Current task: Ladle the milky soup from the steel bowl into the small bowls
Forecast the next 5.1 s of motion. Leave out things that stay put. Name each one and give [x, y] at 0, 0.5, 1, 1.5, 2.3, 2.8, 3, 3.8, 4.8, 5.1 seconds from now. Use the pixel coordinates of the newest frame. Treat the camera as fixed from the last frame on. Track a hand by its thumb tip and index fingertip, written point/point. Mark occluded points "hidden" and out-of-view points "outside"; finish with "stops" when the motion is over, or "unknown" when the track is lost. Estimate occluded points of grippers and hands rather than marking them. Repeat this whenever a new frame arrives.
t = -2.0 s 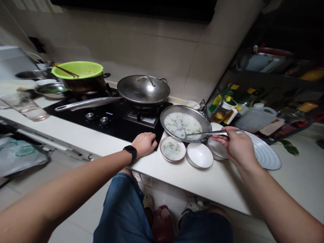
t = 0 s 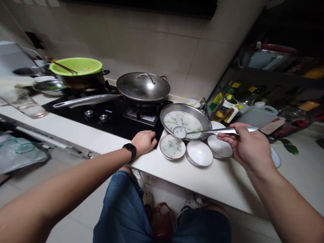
steel soup ladle: [214, 131] [212, 151] [210, 133] [211, 131] [213, 150] [215, 134] [213, 132] [231, 137] [244, 144] [219, 134]
right hand: [231, 123]/[233, 126] [228, 154]/[220, 153] [222, 130]/[217, 131] [229, 126]/[230, 125] [230, 152]/[222, 151] [228, 127]/[223, 130] [228, 123]/[227, 128] [254, 134]/[255, 133] [257, 149]/[255, 148] [234, 126]/[232, 129]

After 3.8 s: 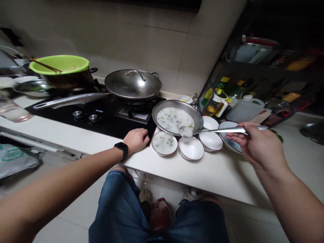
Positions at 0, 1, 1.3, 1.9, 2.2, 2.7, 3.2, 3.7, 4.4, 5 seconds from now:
steel soup ladle: [220, 130] [230, 136] [209, 128] [218, 128] [231, 138] [237, 160] [218, 131] [213, 129] [213, 123] [228, 137]
right hand: [240, 126]/[241, 125] [242, 139]/[240, 139] [223, 119]/[221, 123] [237, 122]/[238, 121] [250, 131]/[251, 133] [254, 171]/[245, 168] [228, 128]/[224, 131] [224, 123]/[220, 126] [231, 117]/[233, 118] [248, 126]/[248, 131]

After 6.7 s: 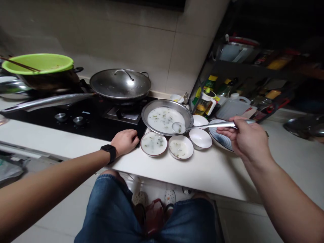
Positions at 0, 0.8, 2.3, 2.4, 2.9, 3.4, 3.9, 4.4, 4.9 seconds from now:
steel soup ladle: [212, 126] [226, 140] [219, 144] [222, 149] [196, 121] [191, 123] [198, 121] [217, 132] [218, 155]
left hand: [137, 137]/[135, 140] [137, 137]/[135, 140] [137, 137]/[135, 140] [137, 137]/[135, 140] [137, 137]/[135, 140] [137, 137]/[137, 139] [137, 137]/[141, 134] stops
right hand: [230, 118]/[232, 119] [240, 145]/[233, 142] [241, 136]/[235, 139] [239, 149]/[232, 149] [206, 120]/[202, 121] [205, 115]/[207, 116] [214, 112]/[215, 114] [235, 122]/[236, 125] [236, 167]/[227, 162]

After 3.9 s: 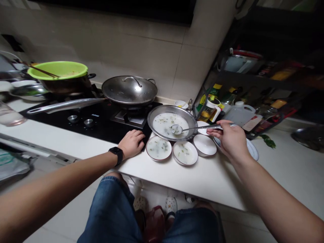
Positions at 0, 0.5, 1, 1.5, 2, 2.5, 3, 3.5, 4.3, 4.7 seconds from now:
steel soup ladle: [202, 128] [221, 140] [223, 163] [200, 126] [196, 128] [220, 135] [229, 163] [201, 130] [221, 138] [225, 154]
right hand: [218, 120]/[220, 121] [240, 131]/[241, 134] [242, 175]/[233, 171] [208, 123]/[206, 124] [209, 121]/[211, 122] [238, 127]/[240, 129] [249, 170]/[238, 169] [212, 126]/[208, 127] [240, 131]/[241, 132] [246, 152]/[241, 152]

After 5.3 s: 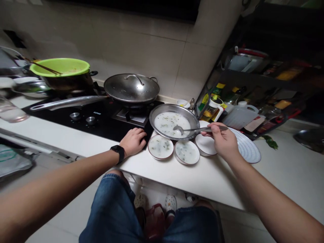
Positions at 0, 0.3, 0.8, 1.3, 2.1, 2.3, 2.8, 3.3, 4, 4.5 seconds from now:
steel soup ladle: [200, 130] [198, 130] [222, 135] [212, 132] [199, 128] [203, 128] [240, 138] [237, 156] [205, 130] [211, 129]
right hand: [210, 123]/[208, 126] [213, 123]/[214, 124] [242, 130]/[244, 129] unknown

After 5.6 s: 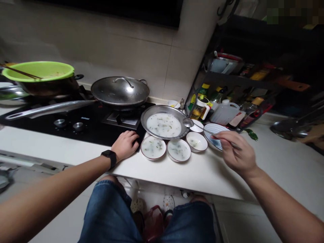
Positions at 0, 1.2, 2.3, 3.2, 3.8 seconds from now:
steel soup ladle: [210, 134] [205, 125] [200, 128] [209, 126] [224, 144]
right hand: [221, 141]/[214, 139] [220, 121]/[222, 120] [209, 127]/[206, 128] [226, 122]/[227, 122] [236, 147]/[232, 146]

